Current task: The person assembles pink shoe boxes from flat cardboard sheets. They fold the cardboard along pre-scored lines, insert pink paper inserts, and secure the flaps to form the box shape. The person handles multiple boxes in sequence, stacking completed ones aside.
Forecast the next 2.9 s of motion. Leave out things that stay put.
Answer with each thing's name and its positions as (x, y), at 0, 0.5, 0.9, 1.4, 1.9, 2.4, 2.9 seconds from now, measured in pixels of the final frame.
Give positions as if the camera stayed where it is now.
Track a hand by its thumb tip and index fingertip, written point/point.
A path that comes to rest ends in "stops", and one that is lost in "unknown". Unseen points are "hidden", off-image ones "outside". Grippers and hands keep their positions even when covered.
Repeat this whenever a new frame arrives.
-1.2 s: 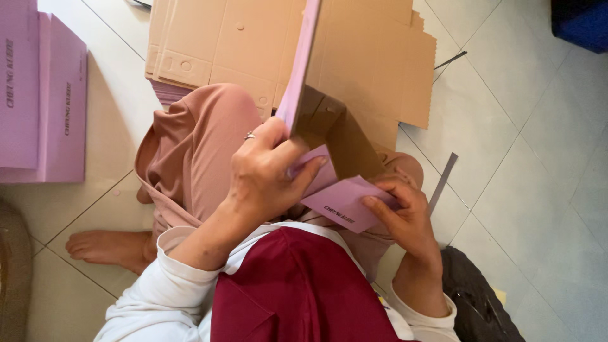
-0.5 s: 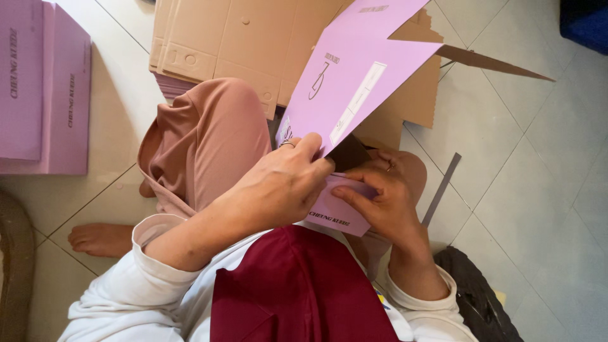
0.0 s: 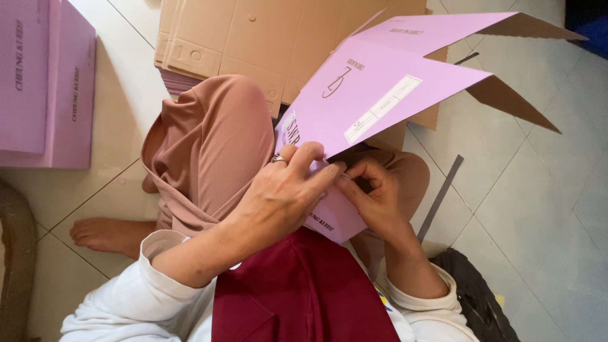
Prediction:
pink cardboard shoe box: (356, 119) (469, 108) outside outside hidden hidden hidden
left hand: (321, 188)/(337, 163) (422, 209)/(453, 185) (605, 231)/outside outside unknown
right hand: (338, 179)/(343, 179) (433, 180)/(423, 192) (536, 188)/(528, 209) outside unknown

